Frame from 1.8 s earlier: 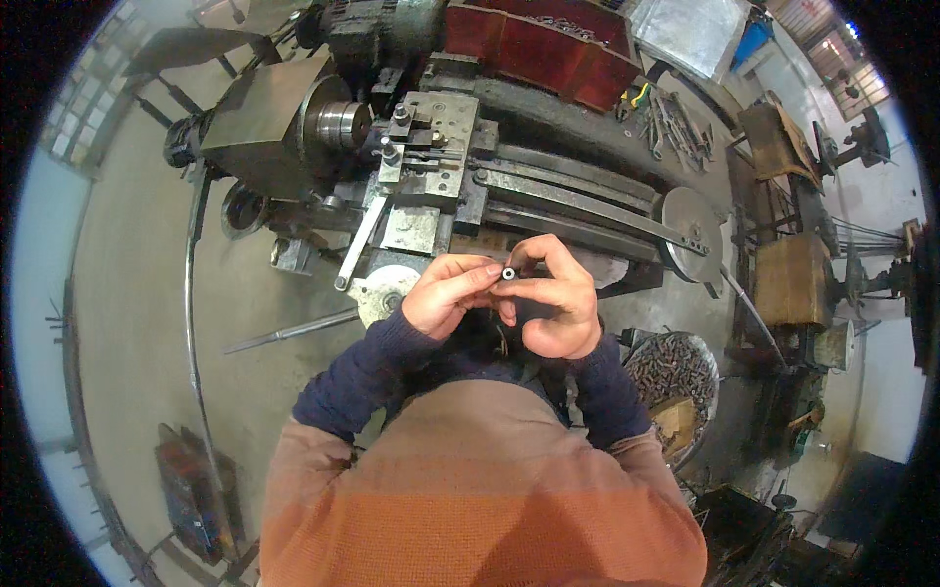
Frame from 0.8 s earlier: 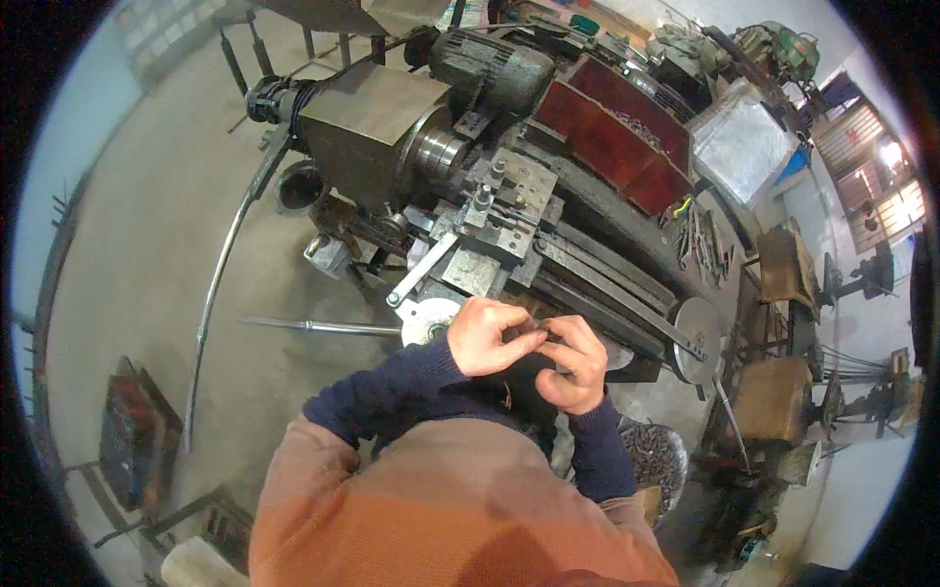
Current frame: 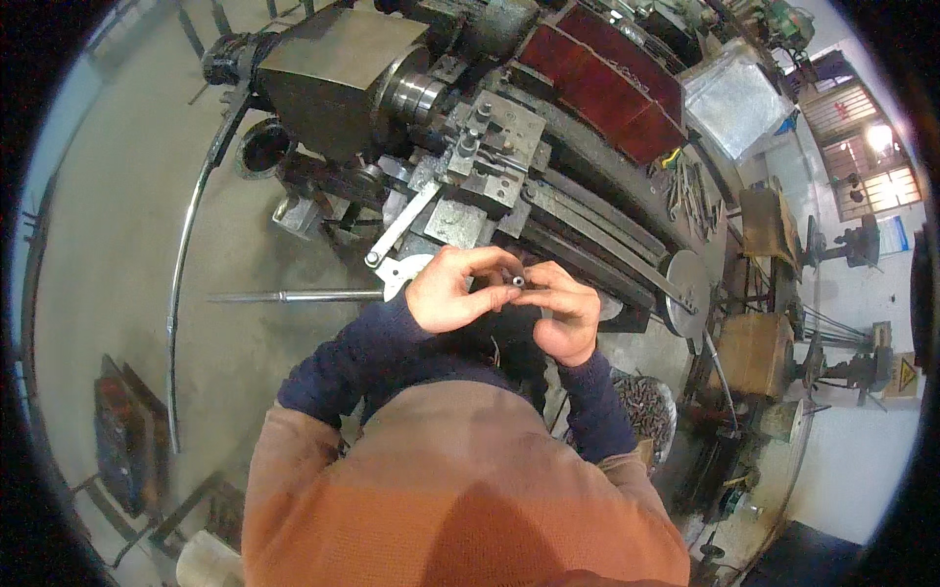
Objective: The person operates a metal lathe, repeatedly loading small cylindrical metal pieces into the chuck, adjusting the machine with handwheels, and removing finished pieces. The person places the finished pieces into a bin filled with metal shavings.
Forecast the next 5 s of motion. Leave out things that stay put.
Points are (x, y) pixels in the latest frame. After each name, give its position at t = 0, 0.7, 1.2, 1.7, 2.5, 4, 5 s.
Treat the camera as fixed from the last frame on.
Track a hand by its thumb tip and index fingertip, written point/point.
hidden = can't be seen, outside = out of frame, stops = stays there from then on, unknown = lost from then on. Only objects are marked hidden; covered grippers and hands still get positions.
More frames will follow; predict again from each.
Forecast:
small cylindrical metal piece: (517, 280) (516, 256) (518, 219) (513, 194) (459, 115) hidden hidden
long steel chuck clamping lever: (184, 242) (184, 242) (184, 242) (180, 245) (178, 264) (141, 240) (149, 223)
left hand: (512, 293)/(517, 276) (495, 269)/(497, 244) (167, 264)/(158, 241) (191, 292)/(173, 281) (191, 322)/(176, 313) (147, 279)/(143, 277) (273, 211)/(276, 204)
right hand: (530, 327)/(518, 295) (536, 306)/(513, 274) (534, 270)/(509, 238) (532, 248)/(512, 213) (469, 117)/(465, 111) (459, 106)/(462, 103) (688, 318)/(686, 303)

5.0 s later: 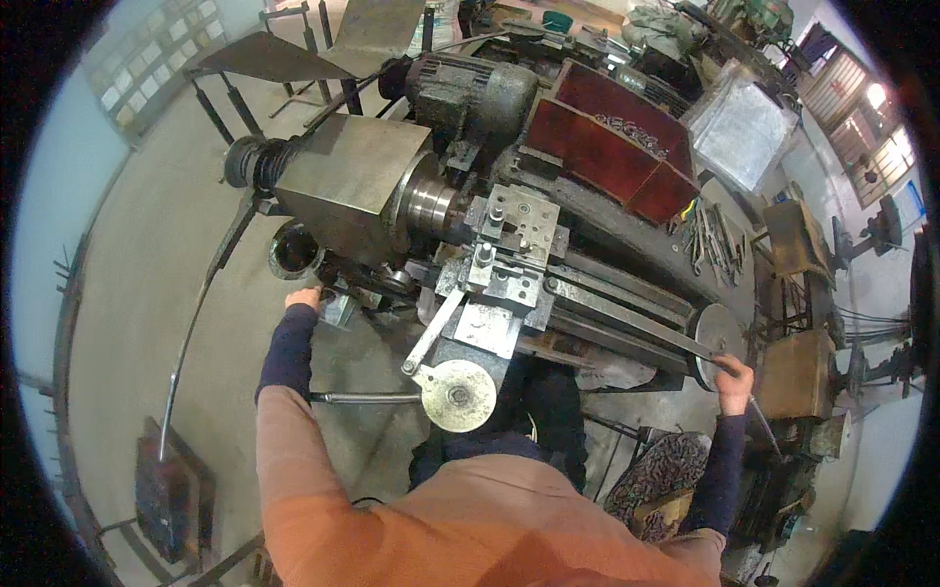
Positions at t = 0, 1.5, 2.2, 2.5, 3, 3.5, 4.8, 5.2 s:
steel feed lever with pale round wheel: (352, 398) (344, 388) (338, 389) (348, 366) (361, 331) (352, 331) (354, 322) (354, 322)
steel feed lever with grey round wheel: (762, 418) (722, 434) (717, 429) (740, 416) (721, 432) (730, 421) (752, 444) (752, 444)
left hand: (314, 299)/(317, 293) (264, 366)/(258, 355) (270, 361)/(274, 363) (285, 330)/(289, 330) (317, 276)/(318, 278) (306, 276)/(307, 278) (345, 300)/(337, 300) (318, 317)/(313, 310)
right hand: (719, 375)/(717, 360) (713, 450)/(721, 448) (711, 446)/(719, 444) (737, 423)/(741, 422) (714, 443)/(720, 447) (726, 428)/(735, 431) (699, 425)/(706, 410) (659, 289)/(658, 255)

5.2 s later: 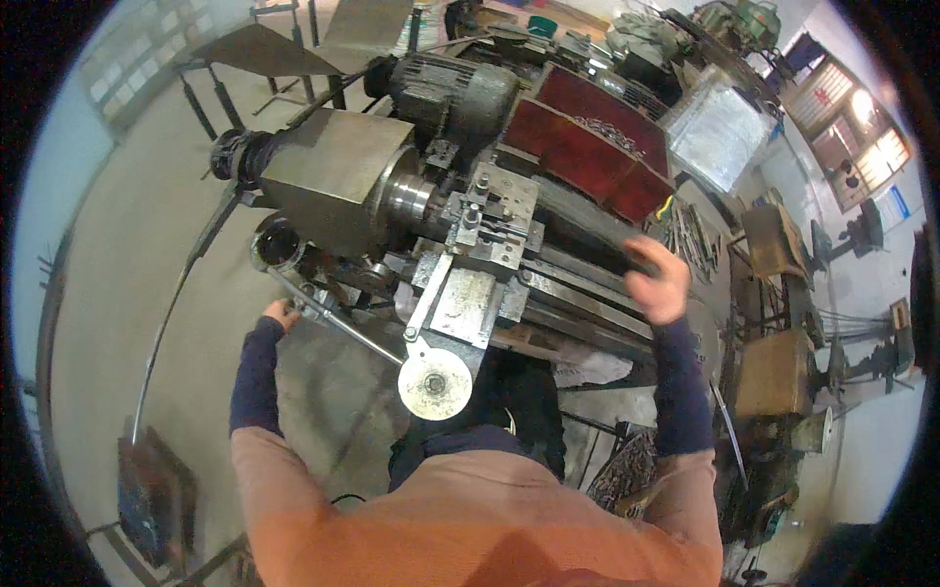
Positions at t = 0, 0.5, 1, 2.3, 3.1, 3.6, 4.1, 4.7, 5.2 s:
small cylindrical metal piece: hidden hidden hidden hidden hidden (654, 501) (637, 365) (553, 329) (553, 326)
long steel chuck clamping lever: (170, 305) (183, 301) (220, 304) (244, 243) stops
left hand: (296, 315)/(290, 308) (169, 319)/(167, 334) (217, 356)/(210, 372) (354, 283)/(347, 273) (349, 280)/(342, 271) (354, 280)/(349, 271) (490, 299)/(492, 292) (538, 320)/(554, 345) (531, 325)/(539, 338)
right hand: (632, 277)/(631, 245) (436, 225)/(436, 209) (500, 191)/(512, 182) (635, 498)/(635, 502) (630, 507)/(639, 496) (645, 503)/(650, 502) (632, 408)/(630, 374) (566, 375)/(551, 342) (564, 382)/(552, 336)

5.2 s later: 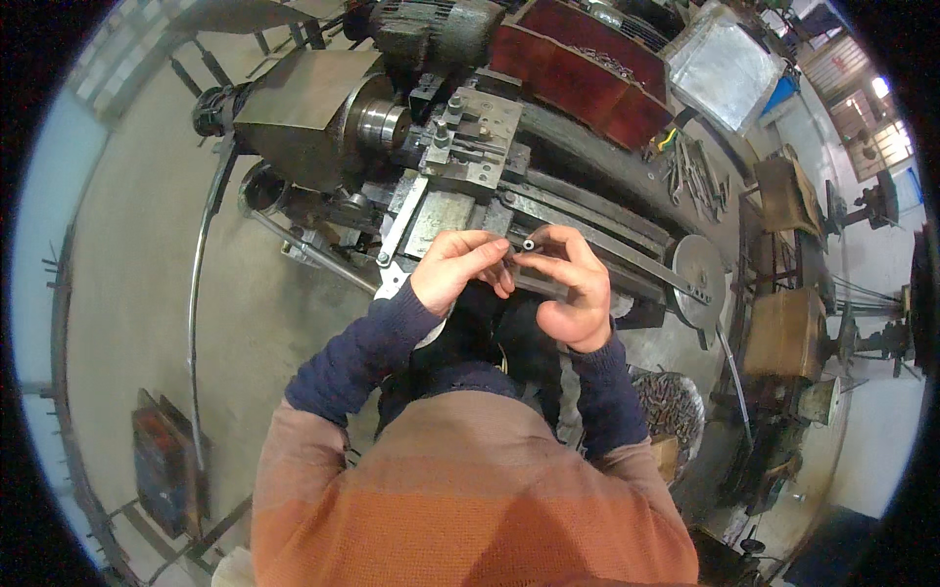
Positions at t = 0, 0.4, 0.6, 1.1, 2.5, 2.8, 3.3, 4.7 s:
small cylindrical metal piece: (527, 244) (518, 249) (504, 250) (486, 253) (420, 134) (413, 139) (423, 140) hidden
long steel chuck clamping lever: (195, 271) (195, 271) (195, 271) (195, 271) (180, 256) (190, 278) (154, 250) (152, 271)
steel feed lever with grey round wheel: (737, 384) (737, 384) (737, 384) (737, 384) hidden hidden hidden (731, 363)
left hand: (502, 242)/(514, 259) (513, 251)/(512, 268) (485, 244)/(499, 263) (470, 250)/(494, 267) (197, 285)/(184, 269) (209, 324)/(194, 321) (147, 287)/(144, 280) (268, 218)/(269, 223)
right hand: (541, 306)/(525, 254) (529, 306)/(516, 265) (524, 303)/(509, 260) (513, 312)/(490, 263) (435, 148)/(435, 136) (431, 149)/(423, 139) (434, 153)/(426, 142) (725, 377)/(732, 377)

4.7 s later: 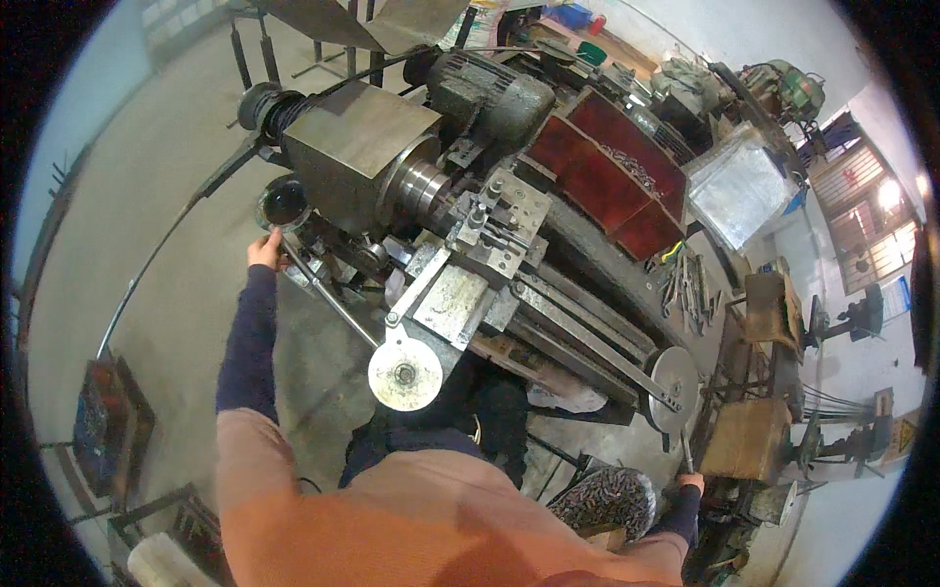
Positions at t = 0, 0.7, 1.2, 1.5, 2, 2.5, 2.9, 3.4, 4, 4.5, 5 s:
small cylindrical metal piece: hidden hidden hidden hidden hidden hidden hidden hidden (450, 325) (453, 339) (465, 338)
long steel chuck clamping lever: (159, 249) (159, 249) (159, 249) (159, 249) (159, 249) (159, 249) (159, 249) (211, 254) (202, 278) stops
steel feed lever with grey round wheel: (689, 462) (662, 481) (697, 455) (699, 453) (691, 482) stops
left hand: (278, 233)/(277, 238) (295, 237)/(291, 236) (289, 238)/(285, 240) (291, 237)/(285, 237) (291, 267)/(282, 258) (307, 274)/(301, 269) (233, 240)/(231, 229) (194, 302)/(179, 316) (442, 317)/(441, 330) (444, 331)/(455, 348) (445, 338)/(452, 348)
right hand: (681, 475)/(688, 475) (649, 497)/(656, 502) (689, 455)/(698, 459) (693, 453)/(702, 455) (672, 477)/(693, 471) (693, 453)/(703, 443) (569, 261)/(569, 225) (441, 216)/(448, 202) (467, 372)/(458, 352) (469, 387)/(454, 355) (487, 391)/(465, 351)

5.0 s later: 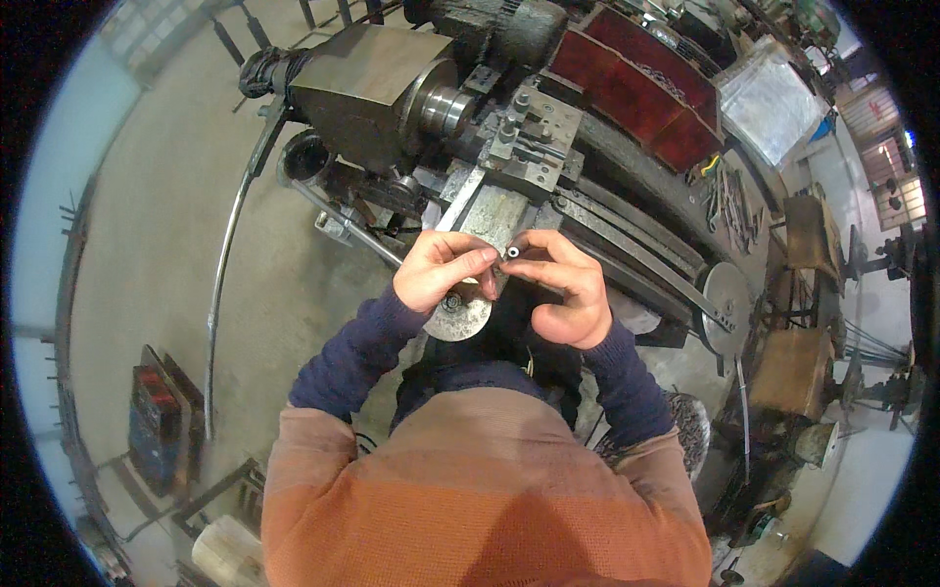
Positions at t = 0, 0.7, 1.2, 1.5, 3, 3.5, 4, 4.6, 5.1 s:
small cylindrical metal piece: (511, 252) (509, 254) (492, 220) (474, 128) hidden hidden hidden hidden hidden
long steel chuck clamping lever: (229, 235) (229, 235) (229, 235) (231, 218) (191, 214) stops
steel feed lever with pale round wheel: (345, 223) (345, 223) (345, 223) (345, 223) (345, 223) (350, 223) (322, 277) (322, 300) (324, 292)
steel feed lever with grey round wheel: (745, 415) (745, 415) (745, 415) hidden (750, 409) (737, 404) (735, 403) (710, 415) (710, 414)
left hand: (491, 254)/(499, 265) (504, 254)/(502, 262) (451, 241)/(450, 228) (233, 246)/(223, 232) (313, 216)/(307, 214) (292, 193)/(289, 193) (263, 251)/(259, 253) (248, 296)/(242, 290) (250, 284)/(245, 277)
right hand: (540, 308)/(513, 266) (527, 304)/(510, 266) (516, 257)/(497, 233) (492, 146)/(485, 131) (704, 321)/(709, 298) (732, 407)/(740, 404) (727, 408)/(742, 404) (701, 429)/(708, 429) (698, 429)/(709, 427)

